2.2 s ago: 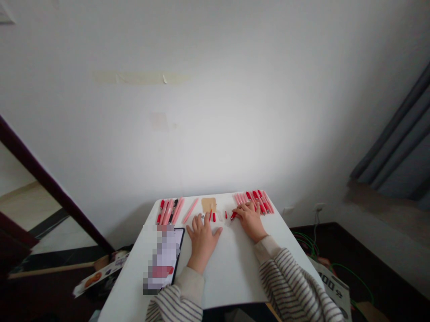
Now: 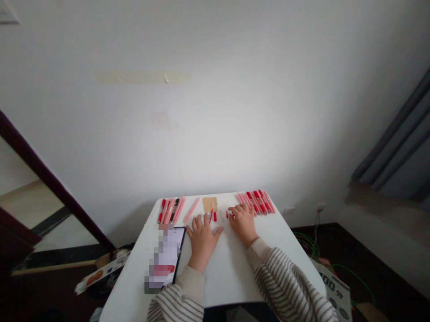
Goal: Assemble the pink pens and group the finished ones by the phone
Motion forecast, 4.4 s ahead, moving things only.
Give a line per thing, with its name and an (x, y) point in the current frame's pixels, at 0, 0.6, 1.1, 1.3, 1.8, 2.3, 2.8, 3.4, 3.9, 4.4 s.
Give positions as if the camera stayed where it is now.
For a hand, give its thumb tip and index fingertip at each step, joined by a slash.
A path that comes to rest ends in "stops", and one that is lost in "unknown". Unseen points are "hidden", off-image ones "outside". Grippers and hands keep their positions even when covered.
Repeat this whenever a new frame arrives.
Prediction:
left hand: (218, 227)/(207, 214) (220, 222)/(213, 210) (225, 218)/(225, 214) (225, 216)/(224, 215) (224, 214)/(224, 213) (224, 216)/(224, 214) (223, 216)/(225, 214) (226, 216)/(226, 215) (222, 215)/(223, 214) (222, 216)/(223, 213)
right hand: (230, 214)/(228, 210) (233, 212)/(229, 207) (240, 208)/(236, 202) (243, 207)/(238, 202) (242, 208)/(235, 206) (238, 209)/(233, 205) (234, 209)/(234, 208) (232, 211)/(230, 212) (237, 210)/(232, 206) (235, 215)/(232, 215)

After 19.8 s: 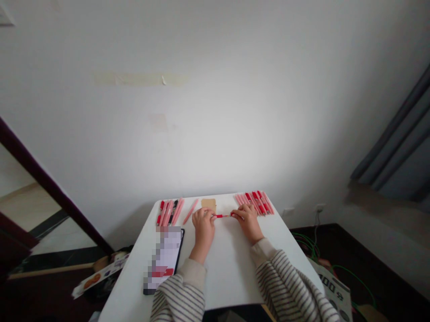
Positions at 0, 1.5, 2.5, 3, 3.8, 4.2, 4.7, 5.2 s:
left hand: (214, 217)/(216, 215) (208, 216)/(210, 216) (212, 216)/(214, 215) (211, 217)/(213, 215) (214, 218)/(215, 213) (216, 219)/(216, 213) (203, 221)/(203, 216) (207, 215)/(207, 215)

